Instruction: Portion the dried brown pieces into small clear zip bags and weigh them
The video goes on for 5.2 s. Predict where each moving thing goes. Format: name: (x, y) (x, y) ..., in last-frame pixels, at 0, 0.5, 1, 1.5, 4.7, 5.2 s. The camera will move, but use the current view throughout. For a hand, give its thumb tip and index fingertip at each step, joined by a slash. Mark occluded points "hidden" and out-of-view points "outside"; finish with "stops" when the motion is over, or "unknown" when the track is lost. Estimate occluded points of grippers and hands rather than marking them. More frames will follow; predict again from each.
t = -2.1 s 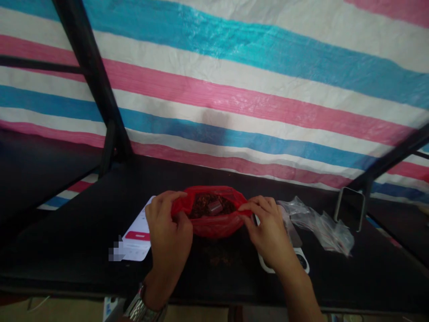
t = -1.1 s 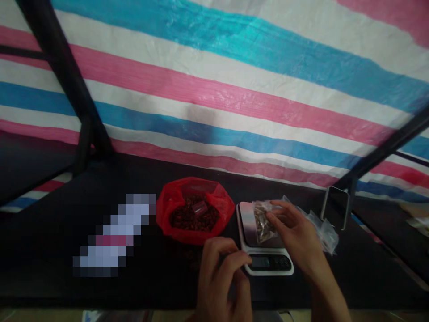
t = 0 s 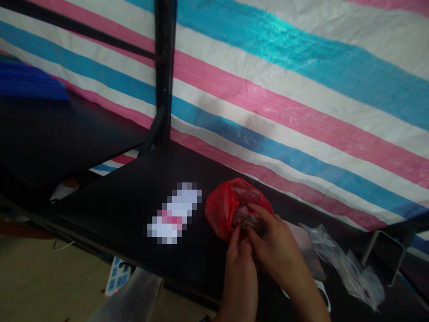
small clear zip bag: (250, 221) (255, 222) (260, 227) (259, 225) (301, 250) (306, 248)
left hand: (249, 234)/(243, 221) (254, 238)/(246, 224) (260, 240)/(253, 224) (263, 242)/(252, 223) unknown
right hand: (252, 223)/(248, 205) (256, 229)/(250, 211) (261, 233)/(254, 214) (258, 230)/(253, 214) (319, 235)/(308, 230) (325, 235)/(319, 229)

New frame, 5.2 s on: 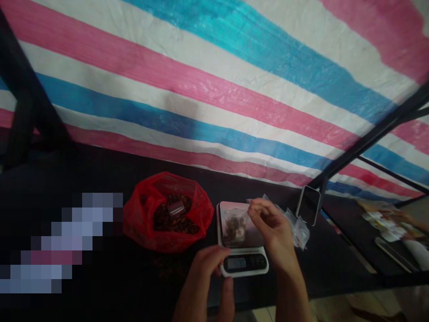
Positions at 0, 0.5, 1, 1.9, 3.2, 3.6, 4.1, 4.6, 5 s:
small clear zip bag: (235, 227) (189, 254) (171, 258) (172, 245) (243, 233) (242, 227) stops
small clear plastic scoop cup: (176, 208) (176, 208) (175, 218) (187, 227) (167, 213) stops
left hand: (218, 273)/(227, 254) (198, 250)/(191, 224) (171, 253)/(174, 237) (174, 242)/(173, 226) (207, 259)/(198, 232) (215, 269)/(218, 253) unknown
right hand: (249, 209)/(248, 204) (185, 209)/(178, 212) (177, 218)/(161, 215) (190, 231)/(170, 221) (241, 209)/(244, 215) (265, 203)/(260, 202) (269, 205)/(262, 205) (262, 206)/(256, 205) (252, 211)/(254, 203)

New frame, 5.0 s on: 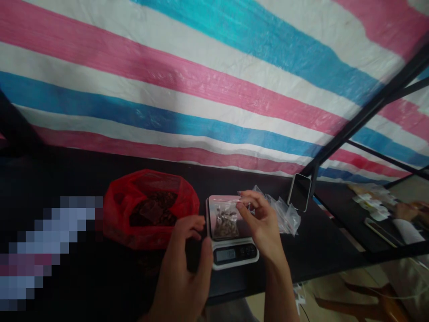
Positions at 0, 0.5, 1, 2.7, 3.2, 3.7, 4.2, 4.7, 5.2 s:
small clear zip bag: (227, 221) (199, 221) (191, 225) hidden (178, 198) stops
small clear zip bag: hidden hidden hidden hidden (253, 201) (222, 204) (120, 248) (121, 220) (91, 217)
small clear plastic scoop cup: (151, 211) (151, 211) (151, 211) hidden hidden hidden hidden hidden (163, 206)
left hand: (210, 227)/(202, 214) (192, 212)/(197, 219) (184, 220)/(191, 222) (138, 269)/(150, 251) (148, 268)/(163, 270) (191, 271)/(177, 224) (133, 244)/(136, 220) (123, 223)/(128, 207) (100, 206)/(113, 198)
right hand: (238, 202)/(241, 194) (211, 210)/(215, 200) (192, 217)/(200, 212) (212, 169)/(214, 171) (254, 205)/(251, 198) (222, 214)/(226, 216) (142, 236)/(141, 232) (171, 212)/(160, 202) (170, 207)/(154, 204)

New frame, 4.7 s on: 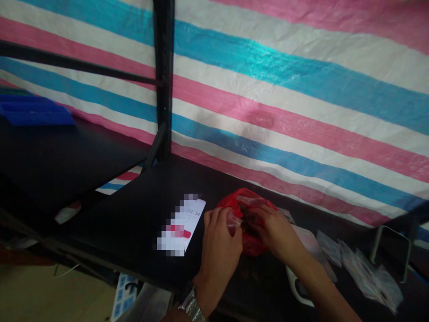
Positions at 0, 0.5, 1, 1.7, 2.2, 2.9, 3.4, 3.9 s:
red plastic bag of dried brown pieces: (247, 219) (252, 222) (250, 224) (255, 222) (256, 225) (249, 223) (249, 231) (250, 237)
small clear zip bag: (232, 220) (219, 212) (220, 212) (245, 220) (242, 218) (223, 214) (219, 213) (219, 214)
small clear plastic scoop cup: hidden (248, 217) (246, 219) (258, 220) (255, 213) (249, 217) (247, 225) (249, 229)
left hand: (233, 223)/(236, 211) (228, 206)/(227, 201) (229, 204)/(226, 200) (238, 221)/(250, 207) (238, 220)/(242, 204) (228, 216)/(226, 206) (224, 213)/(221, 206) (224, 215)/(220, 207)
right hand: (257, 224)/(246, 213) (255, 220)/(240, 213) (243, 224)/(236, 219) (262, 226)/(252, 211) (267, 216)/(247, 205) (256, 220)/(241, 213) (250, 233)/(238, 226) (252, 242)/(235, 232)

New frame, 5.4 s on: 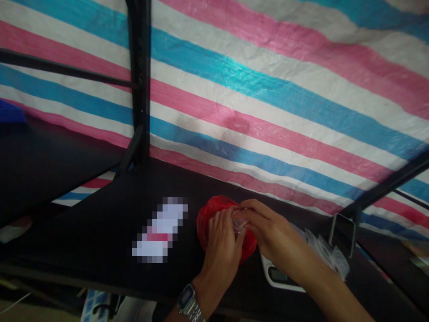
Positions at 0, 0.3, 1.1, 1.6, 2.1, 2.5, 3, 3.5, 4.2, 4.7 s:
red plastic bag of dried brown pieces: (225, 225) (225, 225) (233, 225) (232, 225) (232, 223) (230, 221) (235, 222) (234, 221) (226, 214) (226, 214)
small clear zip bag: (238, 225) (223, 216) (218, 220) (209, 214) (203, 211) (212, 210) (228, 219) (224, 218) (232, 220) (250, 226)
small clear plastic scoop cup: (241, 216) (250, 216) (244, 218) (238, 216) (228, 212) (232, 211) (235, 214) (241, 200) hidden hidden
left hand: (236, 225)/(236, 208) (229, 214)/(225, 205) (223, 215)/(218, 212) (216, 205)/(215, 208) (212, 200)/(211, 205) (219, 207)/(216, 200) (222, 224)/(226, 204) (226, 218)/(223, 200) (234, 231)/(228, 196) (241, 234)/(238, 203)
right hand: (252, 224)/(228, 218) (246, 223)/(238, 213) (251, 221)/(241, 214) (242, 218)/(234, 212) (227, 219)/(217, 212) (232, 214)/(228, 205) (243, 220)/(225, 212) (244, 207)/(231, 199) (236, 232)/(234, 221) (259, 224)/(260, 217)

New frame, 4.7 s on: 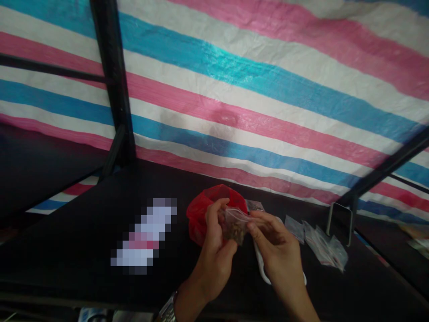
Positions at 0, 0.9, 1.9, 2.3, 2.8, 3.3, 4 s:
small clear zip bag: (234, 225) (277, 234) (280, 233) (276, 235) (262, 237) (270, 236) (270, 236)
left hand: (230, 233)/(227, 200) (236, 218)/(240, 221) (258, 245)/(267, 249) (259, 244)/(267, 248) (260, 225)/(259, 228) (241, 212)/(242, 213) (240, 219)/(240, 221)
right hand: (247, 221)/(250, 214) (282, 222)/(281, 217) (294, 213)/(286, 216) (282, 219)/(278, 222) (275, 220)/(274, 222) (286, 220)/(287, 217) (297, 221)/(290, 220)

